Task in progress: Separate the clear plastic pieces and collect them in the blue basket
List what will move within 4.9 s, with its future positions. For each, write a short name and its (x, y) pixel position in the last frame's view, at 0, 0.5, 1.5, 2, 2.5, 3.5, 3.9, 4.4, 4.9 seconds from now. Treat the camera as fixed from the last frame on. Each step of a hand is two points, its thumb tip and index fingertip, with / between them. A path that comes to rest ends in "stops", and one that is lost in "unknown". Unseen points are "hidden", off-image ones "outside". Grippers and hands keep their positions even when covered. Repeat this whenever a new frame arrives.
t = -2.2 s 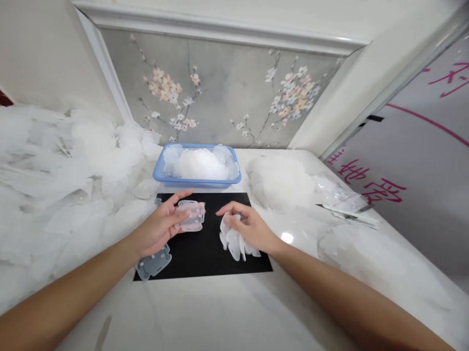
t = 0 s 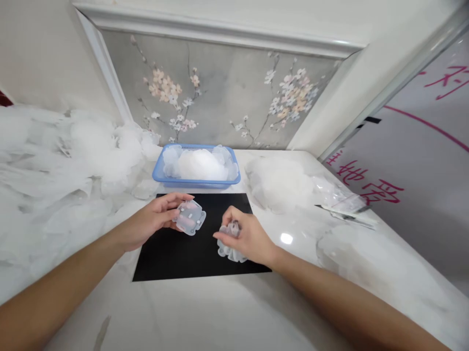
bunch of clear plastic lids: (232, 244) (227, 244) (244, 240) (249, 236) (246, 239) (173, 173) stops
clear plastic lid: (190, 217) (202, 231) (213, 221) (218, 216) (215, 217) hidden hidden hidden hidden
small pile of clear plastic lids: (146, 213) (146, 213) (149, 214) (162, 213) (176, 235) (169, 223) stops
left hand: (189, 207)/(194, 200) (200, 222)/(206, 208) (154, 223)/(151, 212) (159, 214)/(165, 214) (181, 208)/(193, 204) (186, 230)/(192, 216) (186, 231)/(191, 217) (187, 231)/(192, 218) (173, 229)/(191, 217)
right hand: (214, 233)/(222, 227) (212, 242)/(213, 241) (225, 211)/(222, 220) (230, 207)/(232, 218) (227, 209)/(232, 222) (166, 165)/(169, 156) (194, 144)/(198, 145) (217, 134)/(214, 142) (218, 168)/(216, 157)

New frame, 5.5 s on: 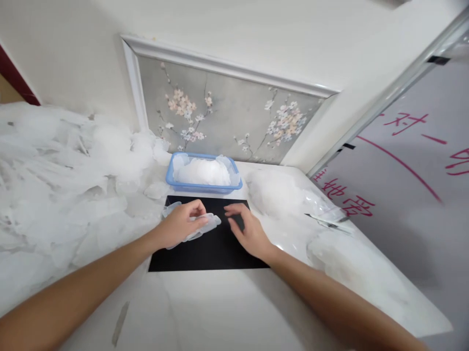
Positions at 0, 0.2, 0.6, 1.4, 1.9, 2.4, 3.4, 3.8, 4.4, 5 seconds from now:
clear plastic lid: (205, 223) (212, 224) (217, 218) (234, 213) (233, 214) (235, 217) hidden hidden hidden hidden
clear plastic lid: hidden hidden hidden (202, 217) (202, 217) (209, 222) (222, 222) (234, 217) (235, 213) hidden
clear plastic lid: hidden hidden hidden hidden hidden hidden hidden hidden (200, 222) (216, 221)
left hand: (209, 218)/(202, 221) (211, 216)/(209, 213) (213, 226)/(216, 202) (221, 342)/(237, 297) (198, 221)/(206, 213) (211, 210)/(210, 215) (215, 209)/(216, 210) (202, 221)/(209, 214) (203, 215)/(207, 209) (216, 212)/(214, 208)
right hand: (229, 219)/(225, 210) (224, 228)/(227, 211) (234, 221)/(234, 207) (243, 205)/(240, 205) (245, 200)/(235, 205) (241, 210)/(245, 212) (230, 232)/(222, 211) (238, 211)/(233, 215) (243, 205)/(233, 205) (228, 231)/(229, 217)

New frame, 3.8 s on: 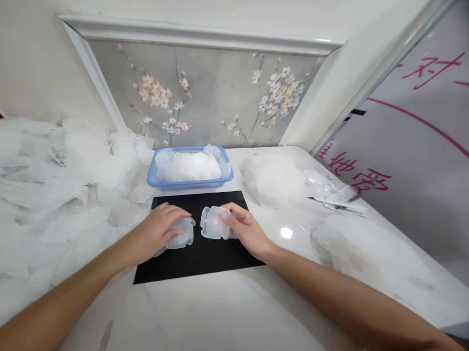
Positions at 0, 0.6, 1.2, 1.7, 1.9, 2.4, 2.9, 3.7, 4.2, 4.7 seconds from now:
clear plastic lid: hidden (183, 228) (198, 226) (212, 224) (215, 217) (215, 218) hidden hidden hidden hidden
bunch of clear plastic lids: (231, 229) (233, 225) (234, 230) (238, 228) (244, 233) (245, 233) (239, 233) (231, 242) (242, 236) (242, 236)
clear plastic lid: hidden hidden hidden hidden hidden (181, 228) (193, 221) (205, 225) (214, 219) (215, 218)
clear plastic lid: hidden hidden hidden hidden hidden hidden hidden hidden (181, 230) (186, 219)
left hand: (184, 228)/(193, 218) (184, 221)/(191, 213) (195, 218)/(196, 212) (185, 217)/(191, 211) (181, 223)/(187, 215) (179, 224)/(186, 218) (191, 213)/(193, 209) (192, 230)/(202, 210) (180, 230)/(193, 217) (188, 207)/(181, 211)
right hand: (221, 213)/(219, 216) (227, 205)/(219, 204) (215, 235)/(214, 219) (221, 215)/(225, 218) (225, 209)/(225, 210) (225, 209)/(223, 209) (221, 217)/(235, 221) (218, 228)/(217, 231) (224, 214)/(219, 206) (225, 214)/(219, 206)

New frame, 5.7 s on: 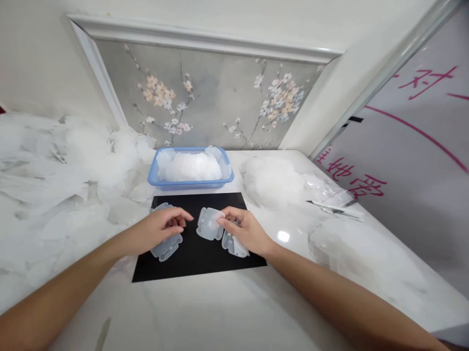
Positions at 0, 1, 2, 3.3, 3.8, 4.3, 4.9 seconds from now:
clear plastic lid: (167, 245) (191, 225) (212, 220) hidden hidden hidden hidden
clear plastic lid: hidden hidden (168, 217) (198, 224) (202, 229) (208, 220) (212, 217)
left hand: (187, 229)/(193, 223) (185, 202)/(189, 208) (171, 212)/(175, 208) (182, 202)/(195, 208) (187, 204)/(199, 212) (188, 211)/(194, 212) (155, 222)/(154, 215)
right hand: (217, 219)/(217, 224) (218, 226)/(223, 228) (219, 216)/(217, 213) (216, 233)/(209, 220) (214, 233)/(208, 220) (217, 222)/(217, 226) (223, 215)/(218, 212)

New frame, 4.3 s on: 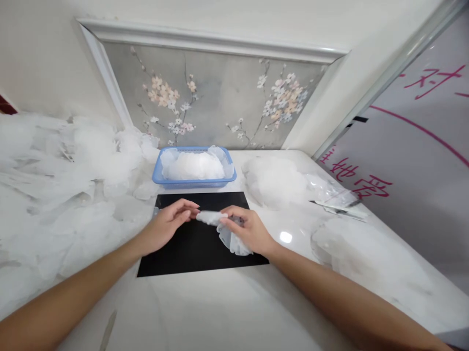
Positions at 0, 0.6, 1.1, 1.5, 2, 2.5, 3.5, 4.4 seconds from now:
bunch of clear plastic lids: (234, 238) (244, 236) (244, 237) (240, 238) (261, 205) (234, 243) (231, 250) (248, 245)
clear plastic lid: (211, 217) (215, 214) (225, 224) (214, 215) hidden hidden hidden hidden
clear plastic lid: (155, 214) (155, 216) (181, 218) (191, 226) (195, 231) (197, 229) (207, 229) (215, 219)
left hand: (192, 208)/(197, 209) (159, 219)/(158, 211) (189, 205)/(173, 209) (197, 211)/(197, 211) (199, 223)/(200, 212) (188, 201)/(201, 208) (189, 205)/(194, 203) (154, 194)/(147, 180)
right hand: (220, 219)/(219, 223) (226, 212)/(221, 209) (225, 212)/(220, 213) (224, 211)/(224, 214) (259, 181)/(259, 187) (219, 224)/(218, 218) (217, 221)/(217, 224) (223, 218)/(220, 214)

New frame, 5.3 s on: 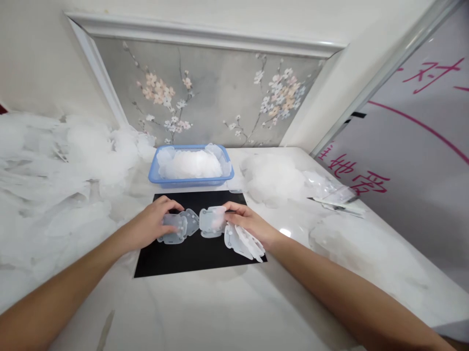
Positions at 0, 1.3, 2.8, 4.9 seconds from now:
bunch of clear plastic lids: (244, 242) (236, 248) (244, 239) (251, 249)
clear plastic lid: (173, 228) (207, 218) (214, 213) hidden
clear plastic lid: (188, 221) (183, 223) (188, 221) (211, 218)
left hand: (179, 226)/(184, 212) (185, 219)/(190, 206) (190, 211)/(193, 209) (130, 234)/(126, 228)
right hand: (222, 215)/(220, 214) (216, 217)/(213, 219) (225, 210)/(227, 214) (222, 216)/(221, 230)

